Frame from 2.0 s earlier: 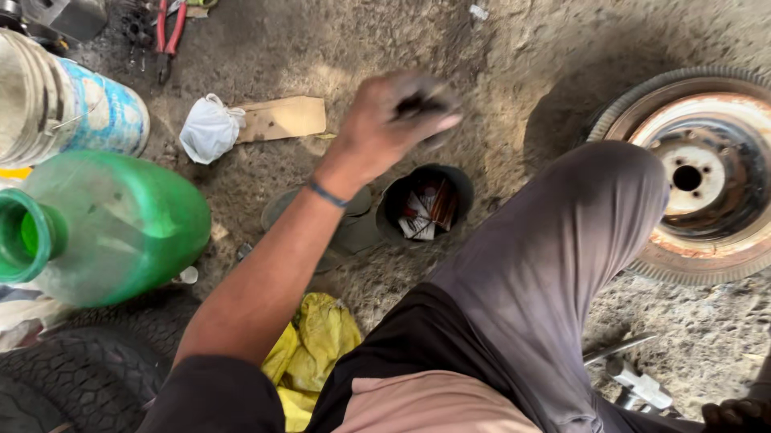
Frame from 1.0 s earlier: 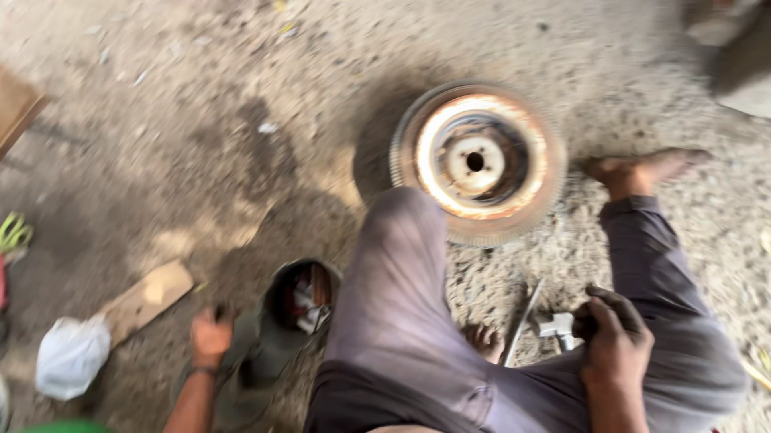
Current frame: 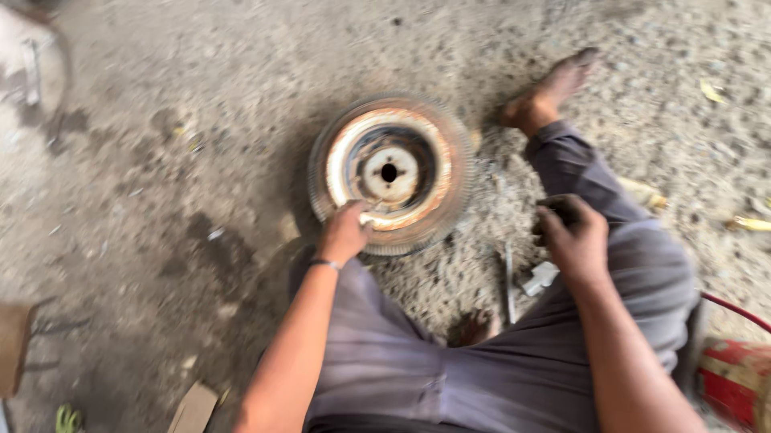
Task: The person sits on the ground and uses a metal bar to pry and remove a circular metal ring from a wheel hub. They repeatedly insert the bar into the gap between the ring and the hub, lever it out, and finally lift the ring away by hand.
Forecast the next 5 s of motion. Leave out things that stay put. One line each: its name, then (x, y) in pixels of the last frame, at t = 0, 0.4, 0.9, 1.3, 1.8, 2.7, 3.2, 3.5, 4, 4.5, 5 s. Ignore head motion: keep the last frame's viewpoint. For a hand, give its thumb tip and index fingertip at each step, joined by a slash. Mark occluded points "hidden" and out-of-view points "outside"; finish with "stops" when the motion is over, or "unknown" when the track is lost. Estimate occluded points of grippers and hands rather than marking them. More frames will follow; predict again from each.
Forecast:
small wheel with rusty white rim and tire: (389, 173) (389, 171) (407, 188) (425, 199) stops
left hand: (367, 224)/(361, 207) (397, 193)/(394, 179) (435, 208)/(421, 194) (372, 196)/(372, 193) (412, 206)/(412, 196) (425, 225)/(425, 215) (427, 225)/(424, 214) (433, 218)/(430, 215) (440, 220)/(448, 201) (441, 219)/(448, 199) (434, 215)/(436, 204)
right hand: (539, 211)/(537, 209) (527, 196)/(525, 200) (523, 193)/(526, 191) (481, 197)/(480, 194) (454, 228)/(457, 212) (435, 220)/(440, 216) (434, 221)/(441, 218) (434, 228)/(440, 226) (506, 247)/(510, 247) (487, 254)/(496, 258) (480, 254)/(487, 253)

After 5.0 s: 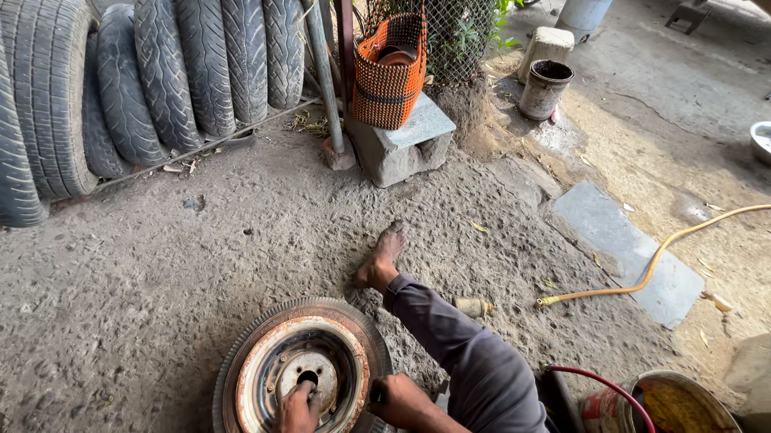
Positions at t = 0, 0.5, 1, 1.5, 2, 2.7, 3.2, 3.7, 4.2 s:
left hand: (317, 391)/(315, 380) (312, 397)/(316, 378) (317, 386)/(319, 375) (312, 395)/(315, 382) (317, 392)/(320, 381) (313, 394)/(319, 376) (292, 384)/(290, 372) (277, 383)/(276, 371) outside
right hand: (371, 406)/(377, 402) (366, 409)/(374, 403) (370, 409)/(376, 404) (369, 410)/(375, 404) (369, 409)/(374, 403) (370, 412)/(376, 407) (360, 407)/(364, 398) (358, 413)/(362, 404) (358, 415)/(362, 404)

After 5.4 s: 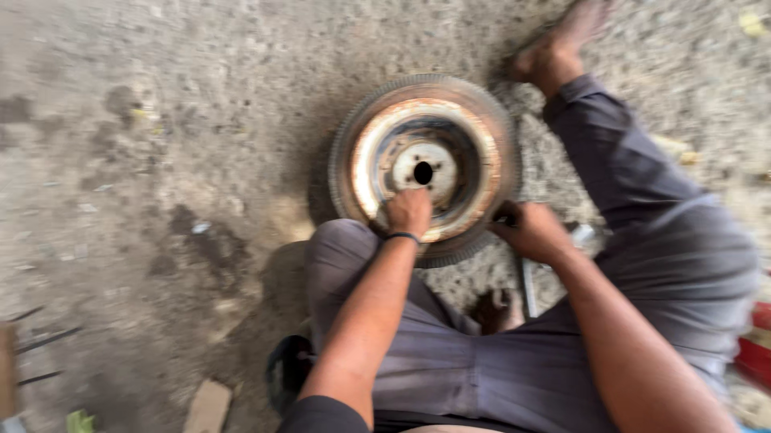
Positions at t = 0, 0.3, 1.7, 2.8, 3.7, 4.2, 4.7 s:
metal T-handle socket wrench: hidden hidden hidden outside hidden hidden (753, 329)
left hand: (418, 196)/(419, 204) (414, 201)/(418, 213) (530, 236)/(526, 227) (465, 277)/(462, 268) (470, 268)/(467, 257) (471, 254)/(468, 246) (468, 240)/(465, 236)
right hand: (488, 226)/(494, 216) (491, 230)/(497, 222) (520, 208)/(496, 220) (620, 286)/(625, 281) (590, 308)/(598, 314) (611, 335)/(594, 331) (746, 335)/(750, 347)

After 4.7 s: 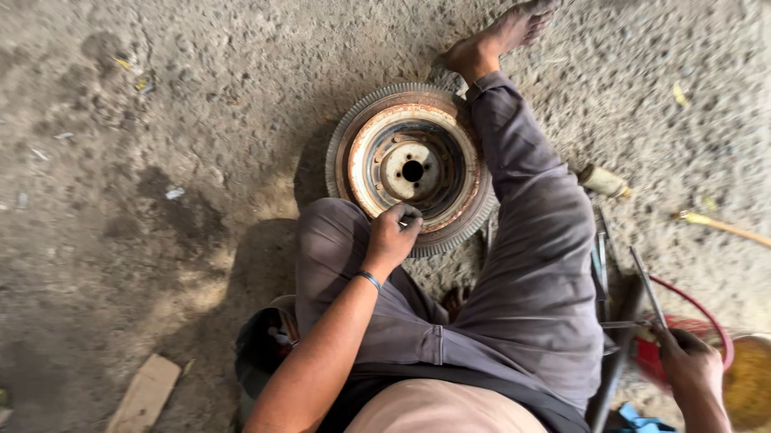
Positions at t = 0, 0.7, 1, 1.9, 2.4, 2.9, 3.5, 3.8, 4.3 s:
metal T-handle socket wrench: (657, 315) (623, 157) (521, 152) (513, 126) (540, 164) (634, 196) (653, 222) (652, 217) (654, 214)
left hand: (420, 219)/(418, 215) (413, 214)/(410, 213) (415, 215)/(413, 213) (418, 216)/(416, 211) (416, 223)/(416, 209) (513, 128)/(509, 107) (503, 118)/(491, 114) (501, 116)/(479, 123) (502, 116)/(485, 120)
right hand: (655, 327)/(658, 339) (611, 190)/(619, 178) (503, 185)/(508, 171) (490, 165)/(497, 159) (505, 188)/(507, 186) (526, 201)/(529, 187) (556, 210)/(573, 209) (554, 207)/(577, 204) (559, 207)/(577, 203)

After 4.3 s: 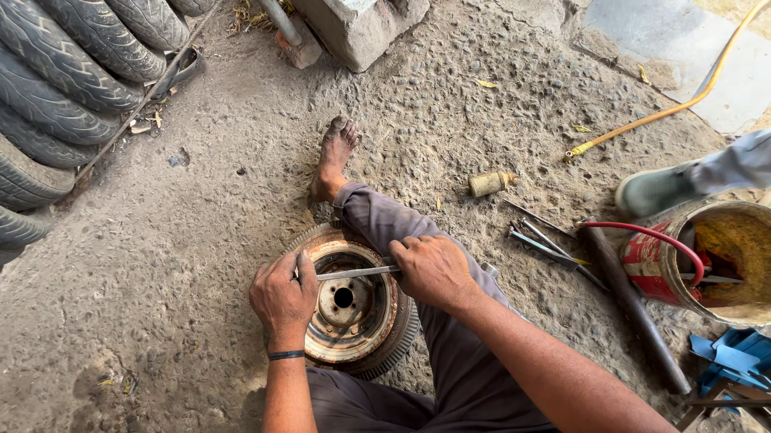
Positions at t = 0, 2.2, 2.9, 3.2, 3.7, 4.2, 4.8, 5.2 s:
metal T-handle socket wrench: (378, 271) hidden (380, 272) (372, 273) (364, 240) (351, 260) (349, 265) (354, 302)
right hand: (398, 268)/(405, 256) (412, 260)/(418, 260) (406, 261)/(413, 262) (396, 267)/(403, 267) (404, 251)/(415, 241) (344, 205)/(344, 198) (362, 247)/(367, 197) (363, 299)/(340, 285)

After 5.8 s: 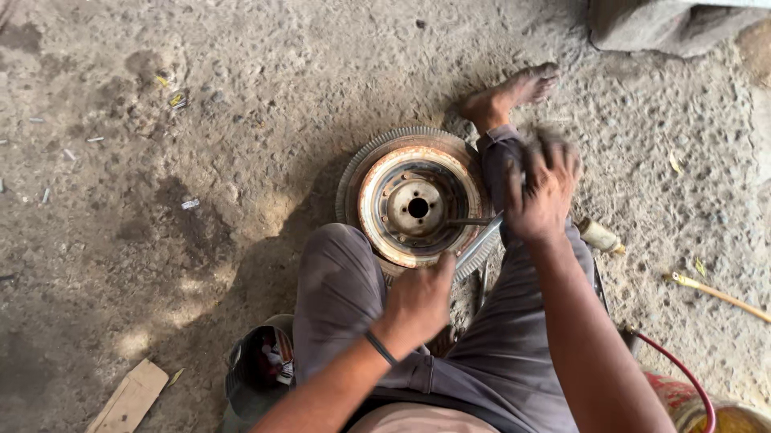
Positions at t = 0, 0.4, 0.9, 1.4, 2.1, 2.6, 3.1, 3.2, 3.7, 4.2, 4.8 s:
metal T-handle socket wrench: (492, 226) (483, 211) (489, 252) (477, 257) (506, 219) (477, 217) (477, 246) (479, 255) (482, 222) (485, 222) (500, 231)
left hand: (445, 275)/(443, 264) (477, 256)/(464, 238) (488, 283)/(478, 287) (448, 223)/(432, 212) (478, 223)/(471, 209) (445, 274)/(451, 256) (474, 271)/(474, 234) (491, 287)/(479, 233) (470, 235)/(470, 241) (471, 231)/(473, 233) (477, 242)/(475, 249)
right hand: (510, 165)/(532, 144) (467, 221)/(461, 179) (487, 214)/(499, 167) (457, 263)/(459, 241) (467, 245)/(466, 223) (476, 217)/(496, 185) (465, 195)/(504, 151) (426, 200)/(453, 140) (512, 229)/(548, 201) (480, 273)/(482, 271) (516, 262)/(528, 264)

